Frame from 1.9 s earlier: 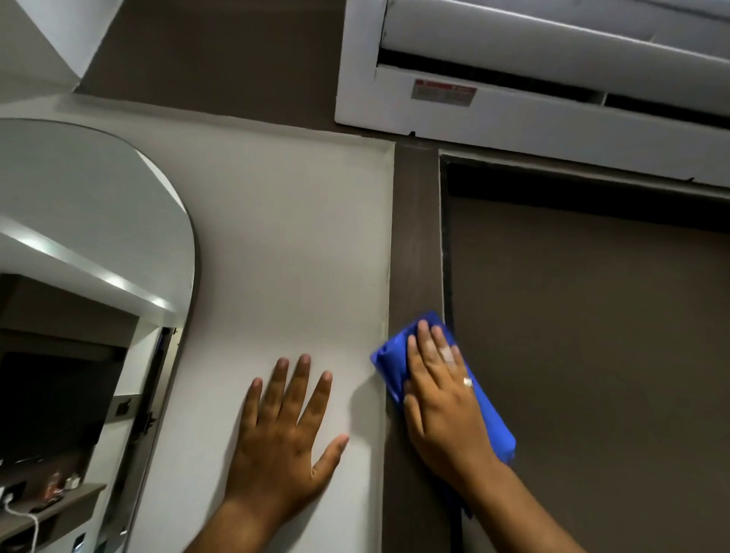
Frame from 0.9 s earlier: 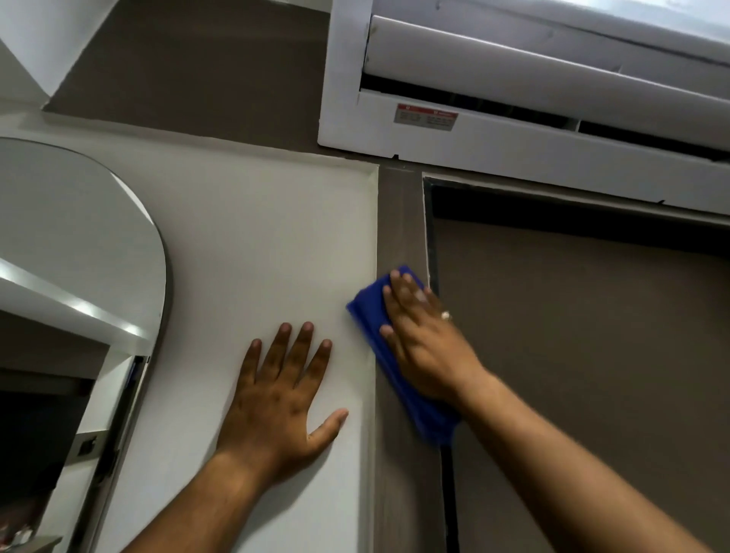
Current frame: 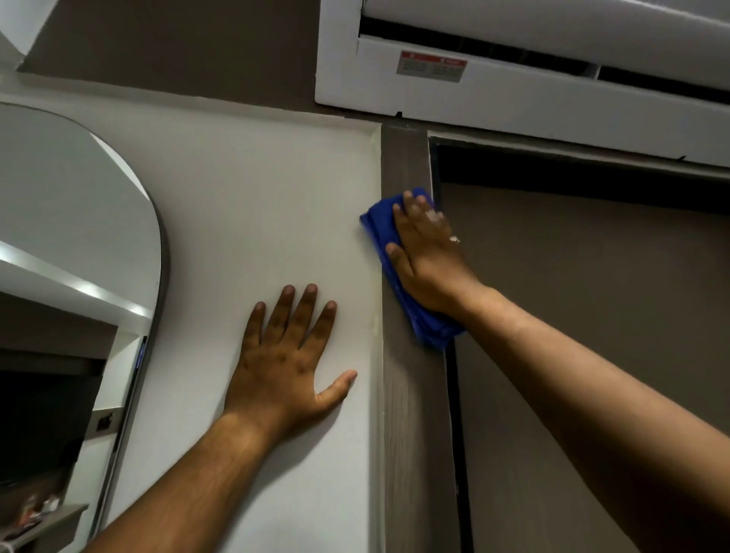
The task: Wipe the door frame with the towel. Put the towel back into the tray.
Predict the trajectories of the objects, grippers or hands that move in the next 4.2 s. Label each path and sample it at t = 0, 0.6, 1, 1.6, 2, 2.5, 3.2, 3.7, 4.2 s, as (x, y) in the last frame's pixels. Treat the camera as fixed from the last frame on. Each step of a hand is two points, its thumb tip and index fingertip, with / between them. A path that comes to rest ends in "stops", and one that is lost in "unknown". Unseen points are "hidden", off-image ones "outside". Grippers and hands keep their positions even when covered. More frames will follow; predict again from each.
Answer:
folded blue towel: (411, 269) (417, 278) (436, 397) (448, 489) (440, 552) outside outside hidden hidden
left hand: (349, 370)/(327, 302) (348, 372)/(325, 307) (343, 381)/(320, 316) (319, 454)/(289, 380) (333, 514)/(304, 434) outside/(311, 526) outside unknown
right hand: (389, 242)/(399, 202) (400, 248)/(412, 208) (412, 399)/(396, 342) (411, 483)/(407, 415) (396, 539)/(400, 462) outside outside unknown

